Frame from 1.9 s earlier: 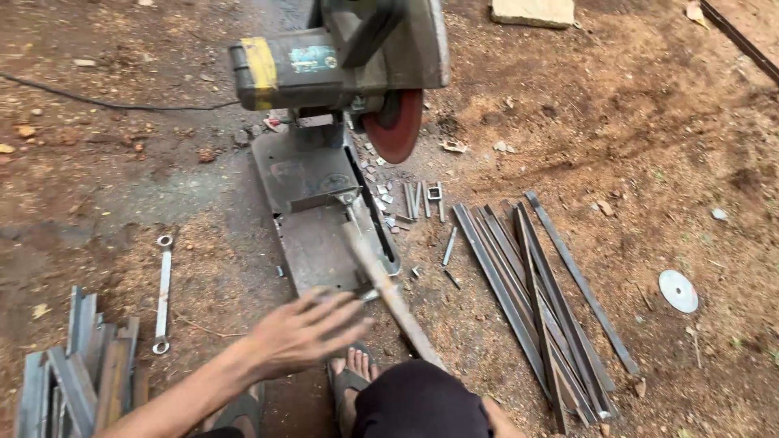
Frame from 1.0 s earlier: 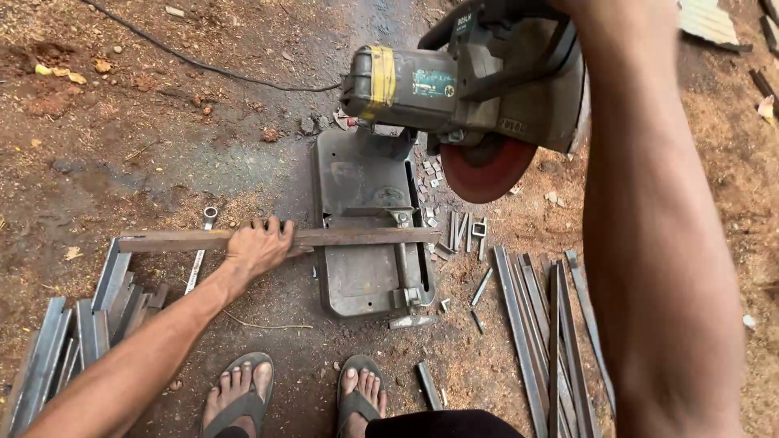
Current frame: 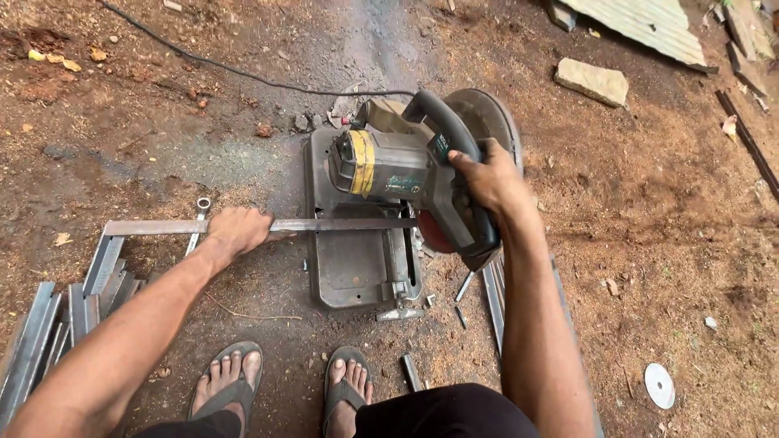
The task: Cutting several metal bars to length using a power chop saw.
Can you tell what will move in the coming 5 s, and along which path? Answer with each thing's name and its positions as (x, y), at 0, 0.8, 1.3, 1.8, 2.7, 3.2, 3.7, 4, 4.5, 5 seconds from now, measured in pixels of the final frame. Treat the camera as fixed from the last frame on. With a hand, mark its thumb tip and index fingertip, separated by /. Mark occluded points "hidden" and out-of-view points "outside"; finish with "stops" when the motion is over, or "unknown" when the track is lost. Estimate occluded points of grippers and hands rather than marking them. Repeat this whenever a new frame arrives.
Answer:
left hand: (280, 229)/(253, 229) (289, 237)/(253, 236) (282, 231)/(250, 235) (290, 237)/(254, 239) (278, 230)/(250, 235) (270, 228)/(248, 235) (269, 227)/(247, 234) (268, 225)/(246, 235) (270, 227)/(247, 235) (278, 241)/(242, 244)
right hand: (454, 154)/(467, 152) (461, 144)/(465, 142) (448, 161)/(466, 153) (445, 163)/(463, 157) (444, 166)/(464, 155) (441, 169)/(462, 159) (441, 171)/(462, 160) (440, 172)/(462, 163) (440, 173)/(463, 163) (444, 164)/(464, 156)

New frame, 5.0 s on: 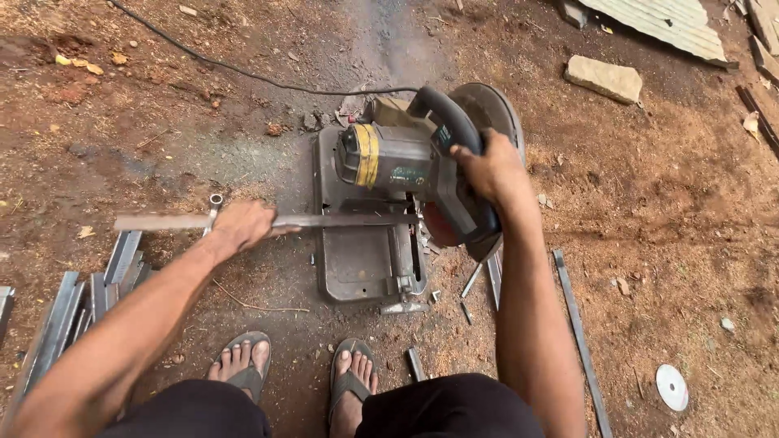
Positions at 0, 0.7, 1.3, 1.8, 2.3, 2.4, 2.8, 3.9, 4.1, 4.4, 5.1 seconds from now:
chop saw with red disc: (435, 167) (450, 141) (450, 142) (442, 141) (435, 153) (435, 153) (434, 158) (439, 156) (435, 162) stops
long steel angle bar: (268, 221) (120, 266) (276, 246) (281, 226) (283, 203) stops
left hand: (289, 234)/(254, 237) (131, 262)/(121, 261) (302, 248)/(284, 261) (297, 246)/(263, 236) (289, 205)/(281, 188) (290, 207)/(280, 190) (285, 204)/(277, 192) (290, 204)/(284, 189) (289, 204)/(285, 188) stops
right hand: (455, 156)/(475, 148) (491, 101)/(490, 93) (487, 97)/(488, 84) (471, 103)/(476, 99) (457, 135)/(471, 124) (457, 135)/(470, 123) (452, 145)/(477, 125) (459, 141)/(474, 128) (454, 151)/(474, 135) stops

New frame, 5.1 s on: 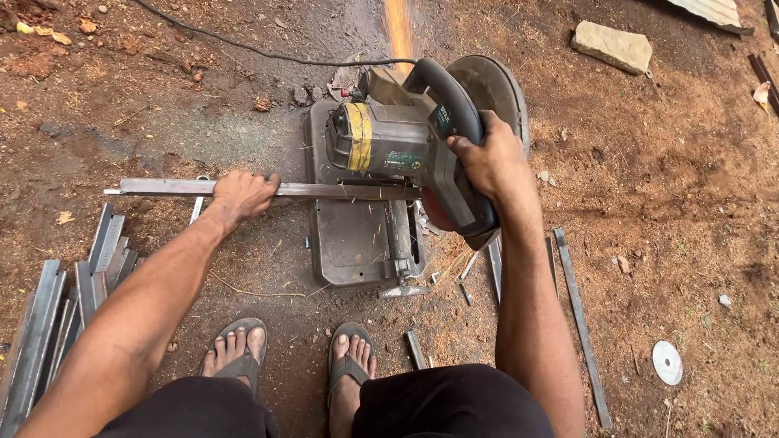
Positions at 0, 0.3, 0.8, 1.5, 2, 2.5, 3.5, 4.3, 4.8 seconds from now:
chop saw with red disc: (430, 146) (430, 147) (430, 146) (429, 148) (430, 148) (430, 149) (449, 92) stops
long steel angle bar: (270, 189) (271, 190) (271, 189) (270, 190) (270, 191) (271, 192) (282, 231) stops
short angle iron offcut: (415, 349) (415, 349) (415, 349) (415, 349) (415, 349) (415, 349) (426, 363) (478, 256) (435, 224)
left hand: (270, 196)/(271, 174) (272, 198)/(271, 175) (273, 194)/(269, 175) (273, 194)/(269, 176) (274, 194)/(268, 177) (271, 196)/(269, 178) (279, 237)/(262, 219) (279, 241)/(260, 225) (280, 241)/(263, 227)
right hand: (451, 142)/(476, 121) (450, 142)/(475, 122) (450, 142)/(474, 126) (451, 144)/(476, 124) (450, 145)/(478, 124) (452, 149)/(481, 124) (436, 374)/(437, 370) (480, 270)/(486, 265) (441, 232)/(444, 221)

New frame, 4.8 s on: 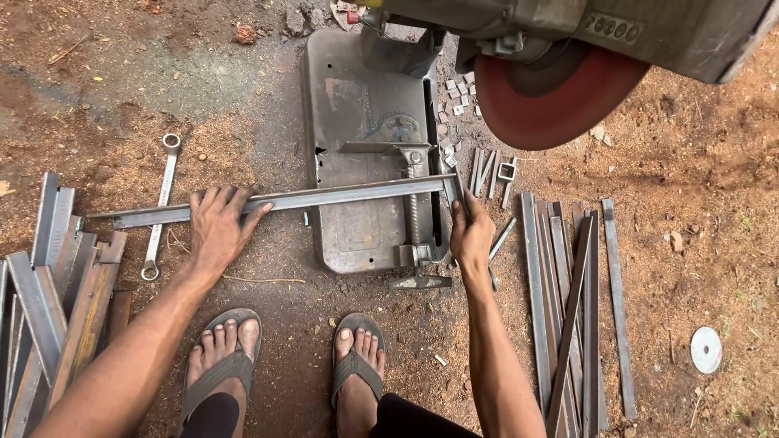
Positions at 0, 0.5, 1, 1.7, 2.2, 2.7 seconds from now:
long steel angle bar: (274, 202) (274, 204) (318, 257) (247, 229) (284, 219) (282, 217)
short angle iron offcut: (455, 195) (454, 199) (525, 268) (496, 266) (481, 238) (466, 225)
left hand: (271, 212)/(251, 194) (271, 212)/(254, 193) (218, 262)/(225, 238) (276, 218)/(257, 228) (289, 236)/(259, 203) (289, 229)/(262, 209)
right hand: (461, 204)/(465, 189) (459, 206)/(465, 190) (515, 281)/(519, 271) (488, 276)/(491, 265) (474, 254)/(478, 244) (467, 240)/(469, 220)

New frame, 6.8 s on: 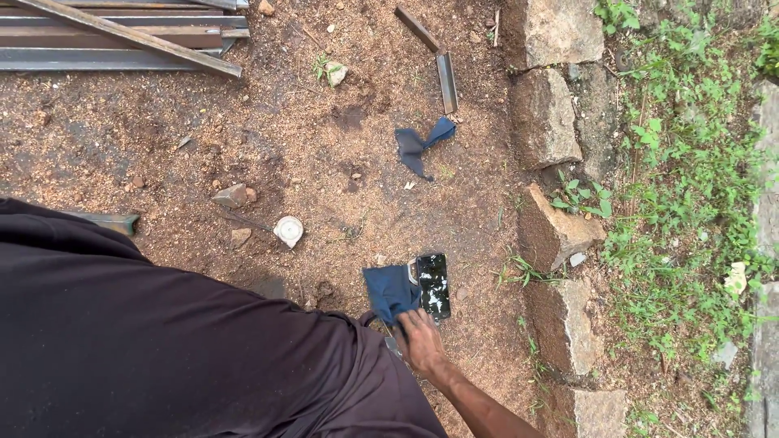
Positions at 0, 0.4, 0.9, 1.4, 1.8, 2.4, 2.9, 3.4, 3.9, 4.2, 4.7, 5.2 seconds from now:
long rusty angle bar: (128, 33) (128, 33) (128, 33) (142, 56) (152, 74) (174, 163) outside outside outside outside outside outside
blue cloth: (392, 292) (425, 289) (400, 283) hidden hidden hidden hidden hidden hidden hidden hidden hidden
right hand: (401, 330)/(398, 321) (467, 305)/(476, 304) (406, 324)/(419, 305) (351, 210)/(374, 188) (247, 85)/(273, 79) (267, 145)/(268, 127) outside unknown

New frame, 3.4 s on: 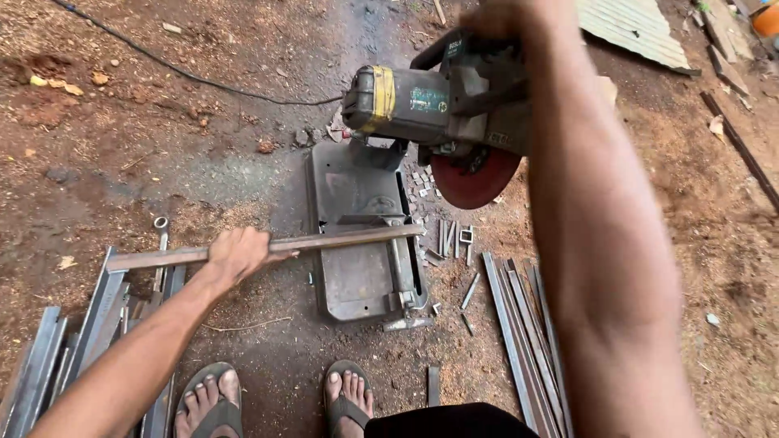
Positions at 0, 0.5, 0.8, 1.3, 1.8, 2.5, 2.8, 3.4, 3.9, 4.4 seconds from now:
chop saw with red disc: (453, 112) (436, 181) (433, 184) stops
long rusty angle bar: (268, 246) (268, 233) (269, 229) stops
left hand: (292, 257)/(251, 258) (281, 230)/(258, 239) (278, 229)/(256, 235) (276, 222)/(256, 231) (271, 220)/(258, 229) (272, 219)/(258, 225) (273, 221)/(257, 226) (270, 219)/(256, 228) (280, 227)/(255, 229) (282, 230)/(254, 230)
right hand: (509, 20)/(519, 4) (469, 167)/(482, 150) (462, 178)/(481, 163) (459, 180)/(478, 164) (456, 182)/(476, 162) (456, 185)/(478, 164) stops

